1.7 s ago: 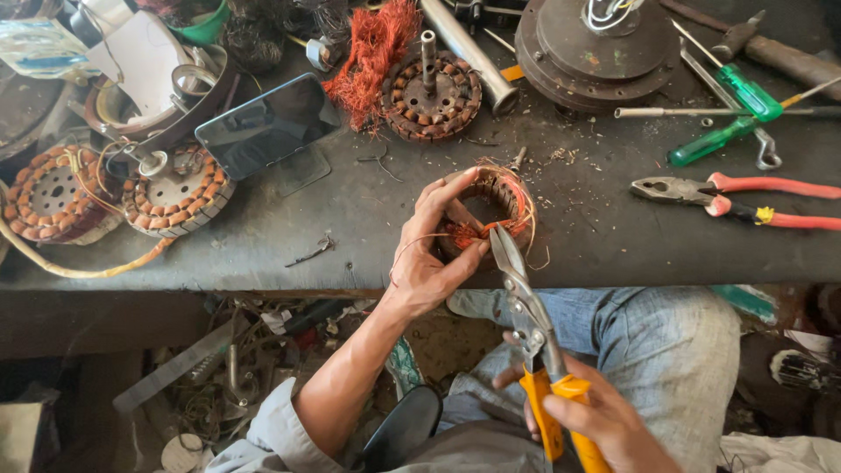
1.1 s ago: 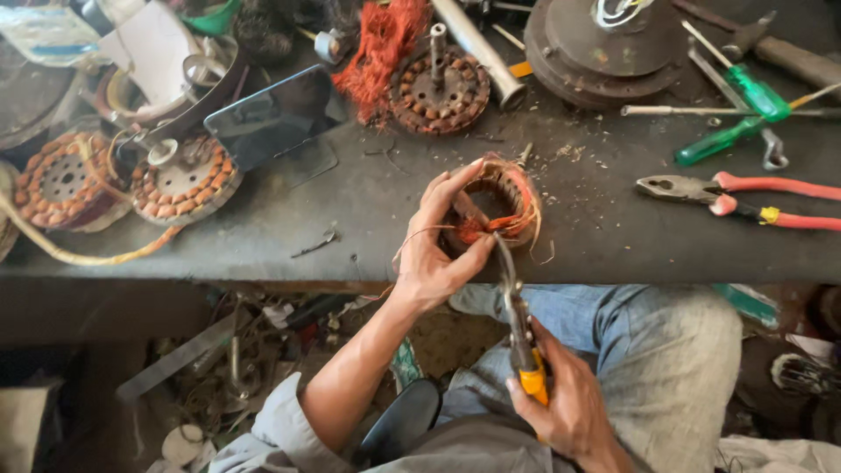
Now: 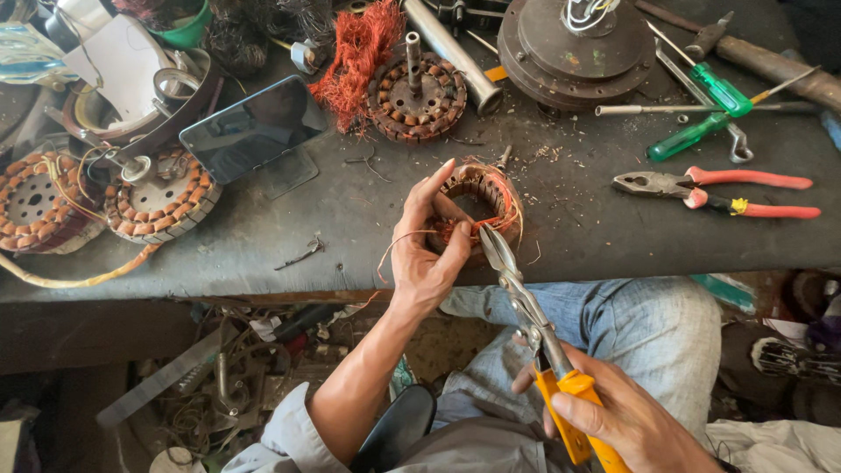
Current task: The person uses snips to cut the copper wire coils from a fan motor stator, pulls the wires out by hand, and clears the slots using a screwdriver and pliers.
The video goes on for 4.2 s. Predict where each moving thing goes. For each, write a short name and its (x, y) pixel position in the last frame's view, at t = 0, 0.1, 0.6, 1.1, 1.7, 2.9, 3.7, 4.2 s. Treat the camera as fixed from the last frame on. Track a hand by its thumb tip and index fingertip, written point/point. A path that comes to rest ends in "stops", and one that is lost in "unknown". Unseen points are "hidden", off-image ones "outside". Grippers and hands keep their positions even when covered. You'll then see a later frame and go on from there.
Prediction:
yellow-handled tin snips: (547, 344) (546, 345) (525, 342) (549, 333) (626, 178) (631, 173) (631, 173) (743, 198)
left hand: (464, 227)/(447, 164) (465, 229)/(447, 163) (464, 235)/(446, 166) (476, 238)/(447, 162) (464, 226)/(449, 160) (477, 246)/(462, 169) (468, 248)/(424, 178) (474, 241)/(408, 173)
right hand: (561, 397)/(529, 378) (560, 395)/(527, 377) (530, 395)/(514, 377) (531, 375)/(548, 320) (594, 230)/(629, 152) (508, 218)/(508, 206) (628, 235)/(663, 131) (714, 276)/(808, 170)

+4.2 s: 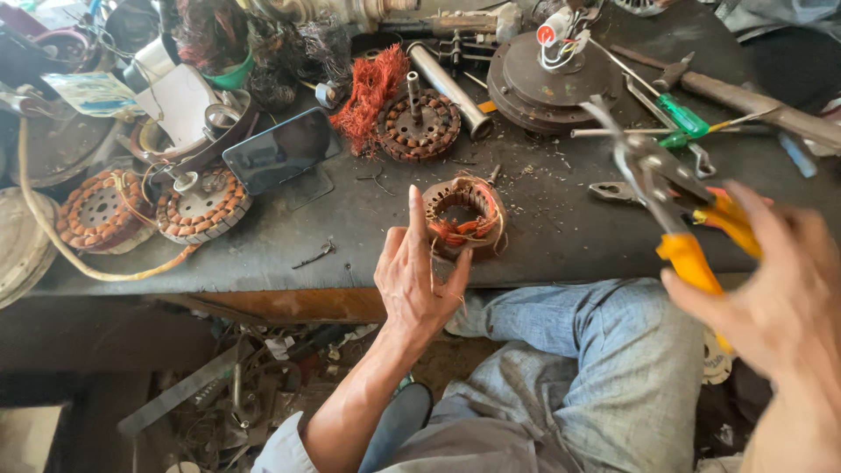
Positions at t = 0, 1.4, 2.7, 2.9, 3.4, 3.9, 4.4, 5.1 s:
yellow-handled tin snips: (683, 210) (557, 432) outside outside (508, 389) (498, 339) (501, 329) (498, 336)
left hand: (463, 251)/(405, 188) (485, 235)/(397, 187) (456, 268)/(399, 207) (460, 266)/(399, 200) (450, 253)/(395, 179) (446, 250)/(404, 172) (447, 261)/(416, 187) (440, 277)/(421, 202)
right hand: (674, 282)/(739, 189) outside/(540, 437) outside/(642, 472) outside/(617, 471) (564, 452)/(490, 384) (532, 388)/(484, 351) (538, 381)/(488, 342) (519, 395)/(491, 367)

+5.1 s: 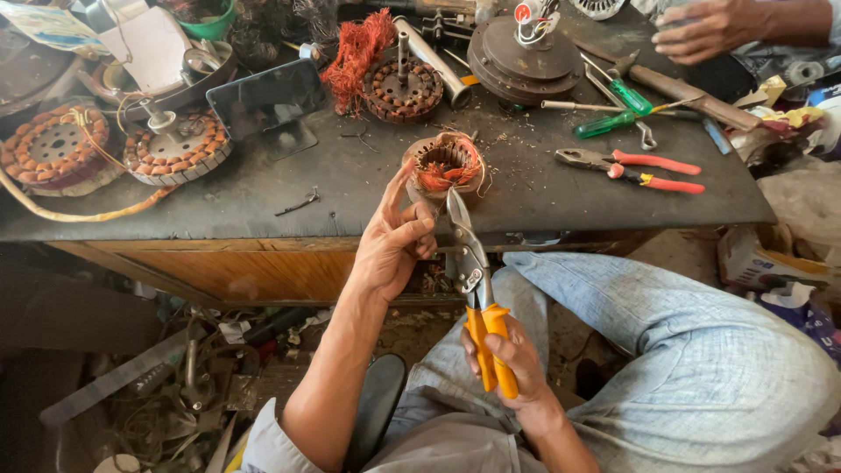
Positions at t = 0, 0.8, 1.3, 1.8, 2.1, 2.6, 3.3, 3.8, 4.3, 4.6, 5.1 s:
yellow-handled tin snips: (478, 289) (529, 340) (515, 343) (494, 329) (496, 321) (498, 324) (491, 304) (487, 300) (484, 300) (484, 296) (480, 286)
ring-shaped fan stator with copper coils: (445, 167) (440, 171) (449, 175) (452, 186) (455, 187) (454, 186) (451, 178) (446, 177) stops
left hand: (432, 223)/(411, 162) (439, 189)/(401, 106) (448, 186)/(424, 110) (452, 212)/(431, 136) (453, 213)/(438, 140) (455, 212)/(441, 141) (448, 210)/(423, 127) (462, 239)/(446, 117) (450, 250)/(451, 119) (450, 227)/(438, 115) (452, 216)/(423, 111)
right hand: (498, 339)/(469, 324) (527, 406)/(522, 341) (521, 408)/(503, 344) (505, 383)/(494, 339) (515, 375)/(479, 346) (520, 370)/(482, 360) (497, 345)/(477, 328) (494, 340)/(479, 334) (481, 334)/(475, 329) (483, 333)/(467, 307) (480, 320)/(459, 291)

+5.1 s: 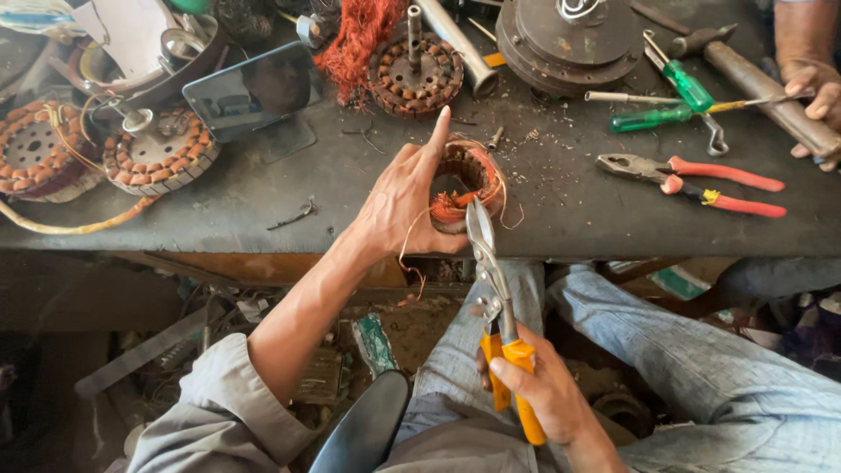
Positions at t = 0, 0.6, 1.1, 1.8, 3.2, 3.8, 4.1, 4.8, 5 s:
yellow-handled tin snips: (499, 318) (501, 322) (497, 321) (505, 341) (509, 299) (484, 305) (483, 309) (485, 303) (478, 297)
left hand: (470, 234)/(439, 104) (469, 239)/(437, 109) (467, 239)/(433, 109) (477, 251)/(441, 116) (452, 189)/(427, 100) (449, 199)/(423, 107) (450, 197)/(422, 110) (451, 187)/(417, 111) (452, 186)/(418, 108)
right hand: (495, 365)/(475, 318) (494, 367)/(474, 329) (494, 366)/(470, 321) (492, 379)/(499, 340) (510, 339)/(488, 313) (473, 341)/(477, 336) (473, 342)/(474, 320) (485, 340)/(461, 318) (469, 330)/(476, 297)

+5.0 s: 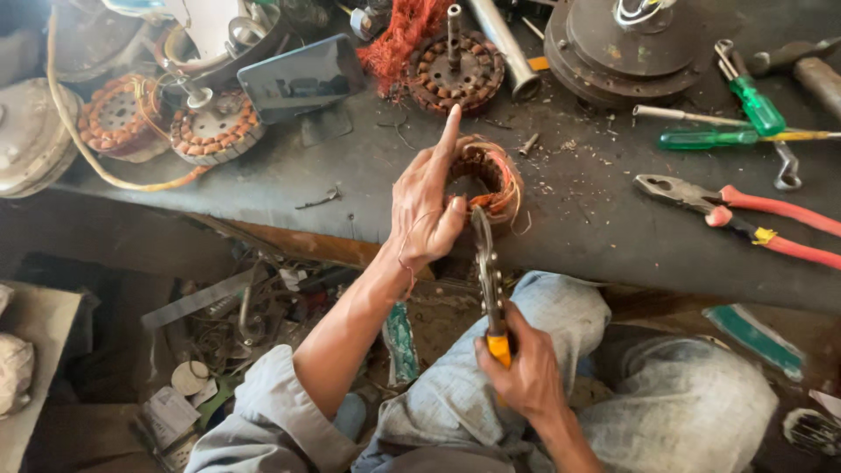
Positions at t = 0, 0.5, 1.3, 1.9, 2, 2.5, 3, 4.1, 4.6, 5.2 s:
yellow-handled tin snips: (494, 309) (518, 343) (512, 325) (512, 321) (514, 321) (503, 307) (594, 315) (511, 325) (514, 324) (538, 327)
left hand: (469, 194)/(444, 112) (470, 202)/(451, 111) (472, 198)/(451, 114) (472, 196)/(449, 114) (470, 198)/(449, 114) (464, 202)/(441, 112) (475, 211)/(446, 116) (472, 209)/(445, 116) (482, 216)/(448, 119) (490, 218)/(446, 115)
right hand: (479, 341)/(493, 308) (505, 388)/(503, 331) (526, 368)/(491, 339) (499, 364)/(512, 322) (500, 363)/(520, 344) (489, 338)/(513, 292) (568, 360)/(588, 304) (492, 359)/(513, 330) (499, 362)/(511, 332) (518, 368)/(542, 306)

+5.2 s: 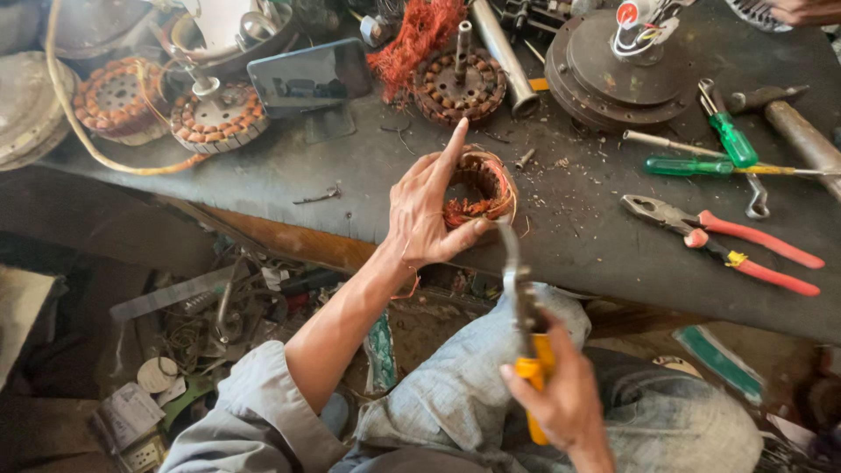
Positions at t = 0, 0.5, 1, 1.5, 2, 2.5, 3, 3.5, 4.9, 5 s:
yellow-handled tin snips: (526, 328) (645, 208) (640, 194) (640, 194) (640, 194) (640, 194) (640, 194) (640, 194) (669, 323) (591, 356)
ring-shaped fan stator with copper coils: (476, 192) (473, 190) (468, 186) (470, 187) (469, 189) (467, 186) (469, 194) (490, 210) (473, 202) (472, 202)
left hand: (489, 219)/(454, 118) (460, 201)/(455, 116) (473, 201)/(451, 115) (473, 202)/(449, 116) (465, 196)/(448, 112) (465, 180)/(443, 114) (444, 188)/(434, 113) (477, 230)/(455, 143) (453, 205)/(433, 134) (450, 203)/(430, 133)
right hand: (505, 367)/(530, 309) (621, 252)/(675, 176) (487, 227)/(490, 176) (481, 211)/(486, 193) (495, 188)/(501, 179) (486, 191)/(498, 177) (490, 184)/(505, 170) (516, 228)/(534, 196) (645, 412)/(641, 322) (588, 445)/(568, 358)

